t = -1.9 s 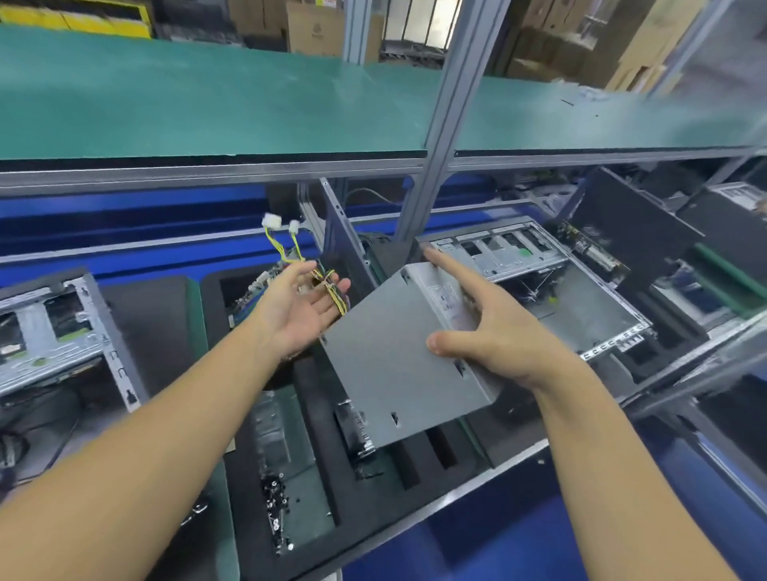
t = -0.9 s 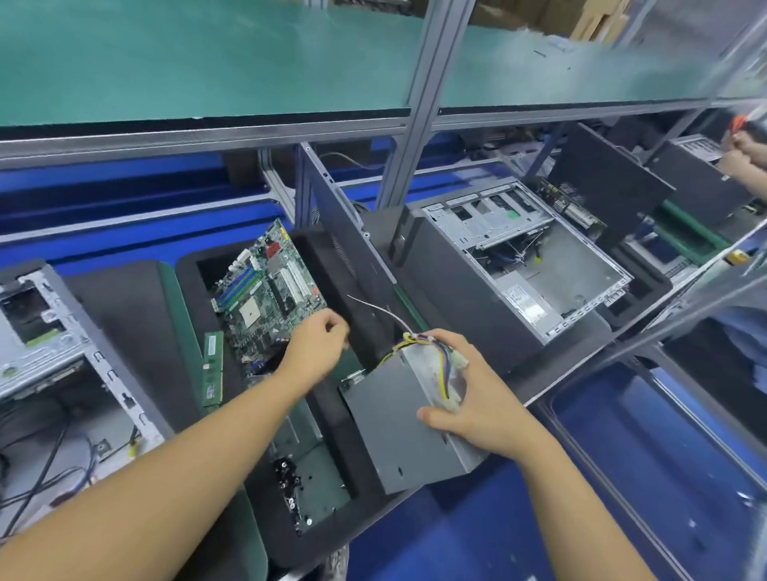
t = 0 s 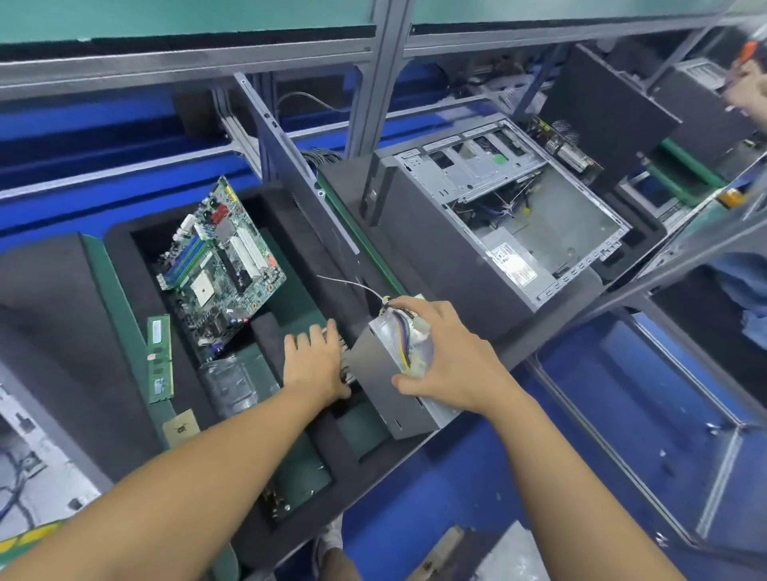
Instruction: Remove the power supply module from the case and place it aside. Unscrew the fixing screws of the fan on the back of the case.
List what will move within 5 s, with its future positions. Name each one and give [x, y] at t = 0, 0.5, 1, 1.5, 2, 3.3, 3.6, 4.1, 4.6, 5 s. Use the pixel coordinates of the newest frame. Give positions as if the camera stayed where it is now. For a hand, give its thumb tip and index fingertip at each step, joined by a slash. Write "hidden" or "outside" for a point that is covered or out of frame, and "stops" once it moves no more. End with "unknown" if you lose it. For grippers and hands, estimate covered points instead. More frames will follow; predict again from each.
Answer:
gray power supply with cables: [392, 375] [392, 383] [351, 385] [352, 384] [371, 386] [377, 341] stops
green and yellow screwdriver: [24, 541] [24, 541] [24, 541] [24, 541] [24, 541] [24, 541] [9, 529] outside outside outside
finned metal heatsink: [344, 362] [315, 318] [310, 324] [299, 314] [306, 318] stops
left hand: [348, 392]/[326, 320] [316, 329]/[298, 272] [299, 330]/[297, 288] [287, 348]/[287, 309] [267, 364]/[272, 351] outside outside outside outside outside
right hand: [398, 381]/[388, 305] [394, 388]/[386, 311] [347, 380]/[339, 313] [333, 407]/[325, 342] [324, 424]/[343, 328] outside [22, 576]/[41, 520] outside outside outside

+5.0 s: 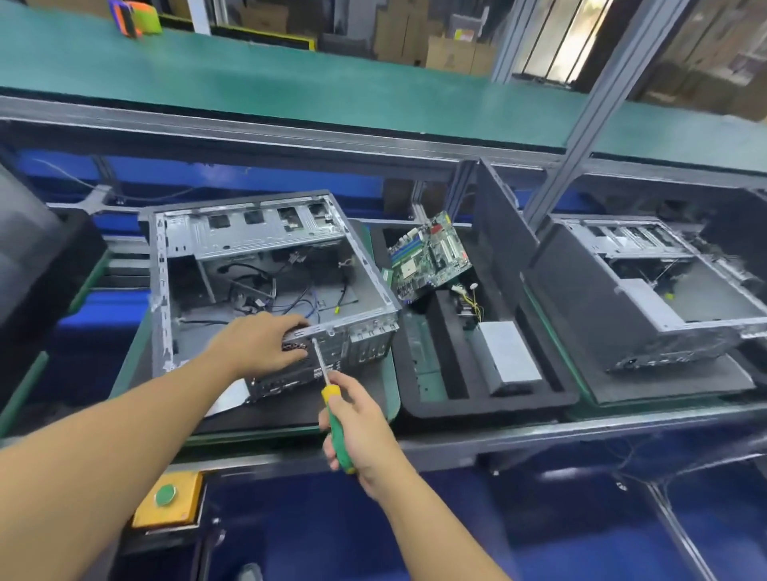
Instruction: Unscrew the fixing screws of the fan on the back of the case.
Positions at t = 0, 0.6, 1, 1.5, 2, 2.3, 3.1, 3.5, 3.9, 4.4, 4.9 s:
right hand: [329, 395]/[321, 373] [325, 394]/[315, 372] [327, 390]/[317, 374] [327, 390]/[319, 397] [332, 390]/[321, 409] [327, 391]/[327, 408] [330, 395]/[299, 401] [332, 399]/[332, 411] [329, 398]/[299, 404] [326, 392]/[311, 406] [328, 399]/[340, 404]

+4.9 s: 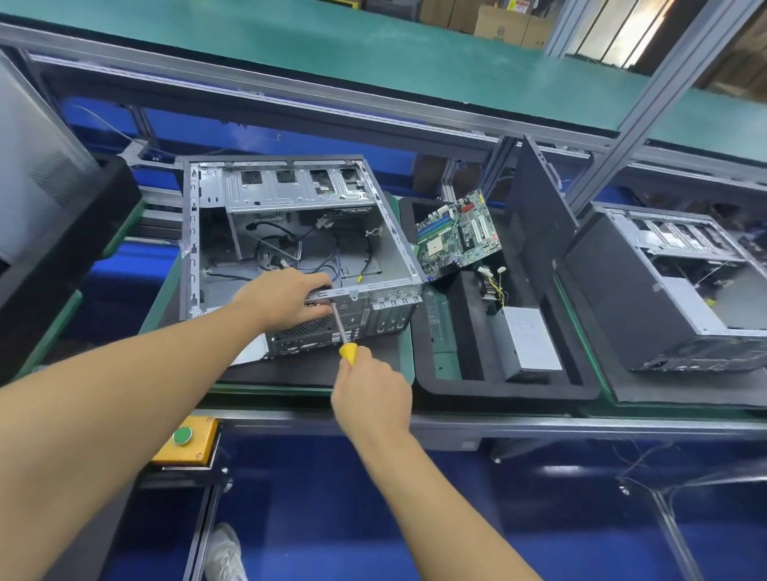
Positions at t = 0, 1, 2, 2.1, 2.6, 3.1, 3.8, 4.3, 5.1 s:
green and yellow screwdriver: [349, 353] [354, 357] [355, 351] [355, 351] [358, 352] [356, 355] [351, 359] [354, 357] [518, 352]
left hand: [332, 306]/[325, 285] [326, 307]/[326, 288] [327, 307]/[326, 286] [327, 306]/[326, 285] [326, 306]/[326, 287] [327, 307]/[329, 288] [316, 309]/[315, 308] [341, 299]/[340, 305] [446, 347]/[448, 350]
right hand: [347, 361]/[358, 368] [351, 351]/[328, 366] [350, 358]/[361, 365] [350, 353]/[357, 371] [359, 365]/[358, 371] [356, 363]/[349, 364] [350, 361]/[354, 373] [358, 352]/[351, 368] [518, 348]/[508, 362]

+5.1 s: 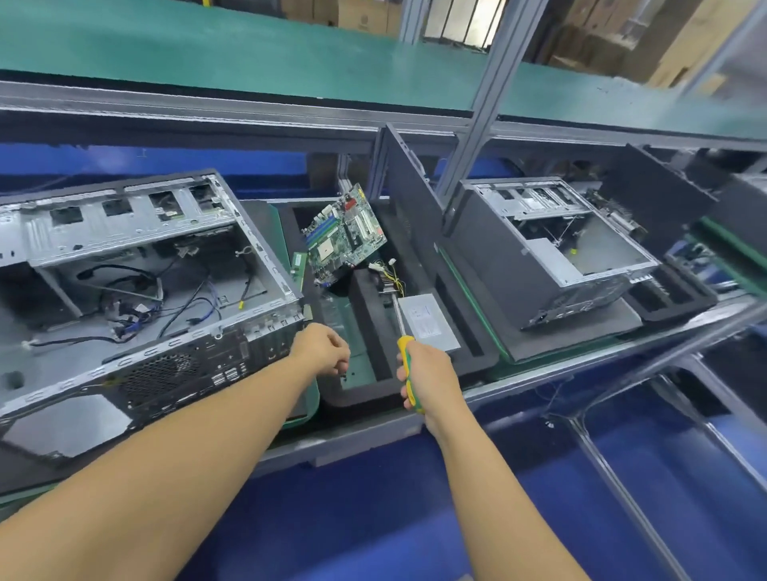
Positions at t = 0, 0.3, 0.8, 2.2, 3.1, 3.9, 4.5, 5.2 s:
green and yellow screwdriver: [405, 349] [415, 348] [334, 324] [230, 422] [234, 428] [234, 424] stops
left hand: [342, 357]/[345, 360] [346, 342]/[358, 339] [202, 320]/[198, 293] [158, 381]/[115, 390] [161, 382]/[127, 379] stops
right hand: [404, 345]/[398, 361] [416, 344]/[406, 359] [331, 339]/[321, 334] [232, 419]/[223, 416] [238, 427]/[220, 448] [229, 433]/[241, 436] [221, 431]/[235, 434] [221, 427]/[237, 430]

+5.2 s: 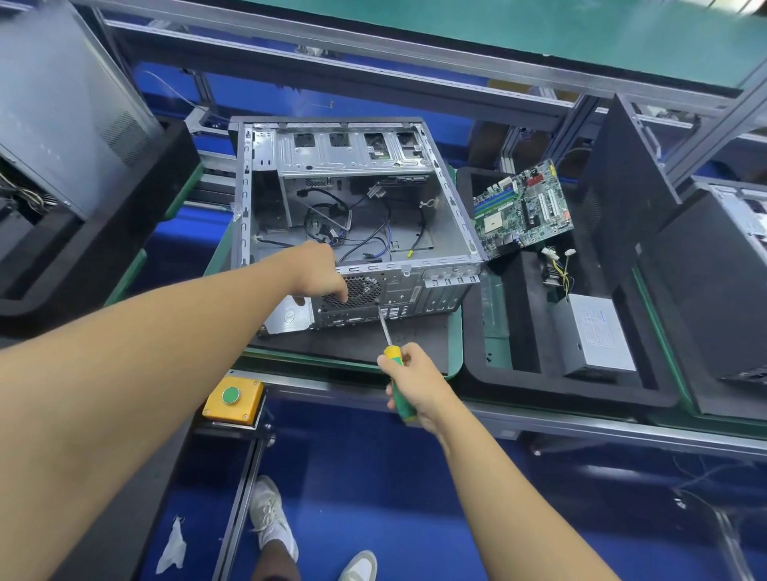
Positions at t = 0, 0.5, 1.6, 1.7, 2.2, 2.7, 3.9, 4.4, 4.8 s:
left hand: [347, 299]/[324, 291] [346, 300]/[323, 291] [345, 300]/[333, 285] [346, 300]/[330, 281] [345, 299]/[336, 284] [343, 300]/[336, 285] [340, 292]/[333, 280] [368, 318]/[369, 323] [383, 305]/[387, 310]

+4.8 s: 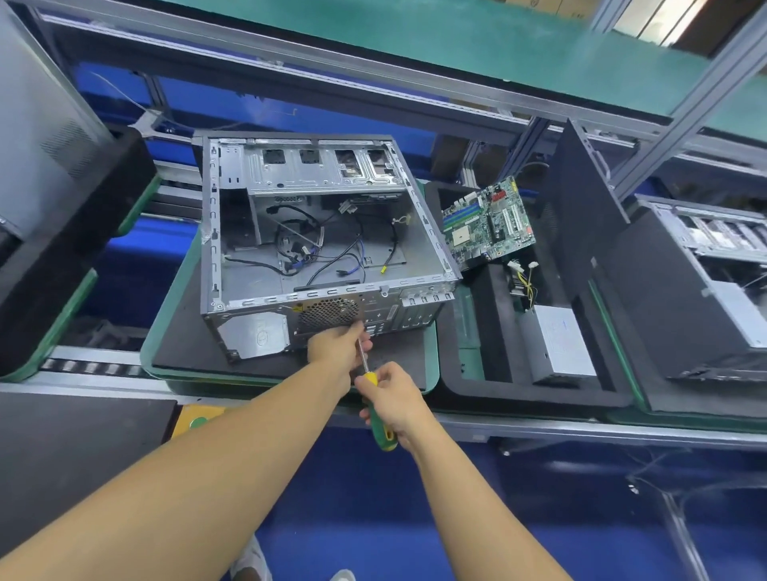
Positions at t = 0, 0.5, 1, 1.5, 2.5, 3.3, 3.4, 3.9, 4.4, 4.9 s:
green and yellow screwdriver: [372, 382] [495, 381] [542, 373] [424, 348] [305, 372] [316, 372] [323, 363] [313, 370] stops
left hand: [361, 324]/[365, 329] [451, 354]/[457, 367] [495, 318]/[506, 318] [333, 311]/[330, 281] [319, 312]/[309, 295] [312, 311]/[292, 304] [314, 311]/[288, 306] [312, 311]/[301, 295] [313, 310]/[297, 297] [311, 311]/[288, 304]
right hand: [358, 377]/[370, 381] [482, 374]/[489, 381] [537, 370]/[528, 370] [421, 346]/[418, 326] [304, 368]/[299, 345] [315, 363]/[295, 377] [317, 363]/[319, 381] [309, 363]/[294, 380] [310, 362]/[297, 385] [312, 363]/[306, 391]

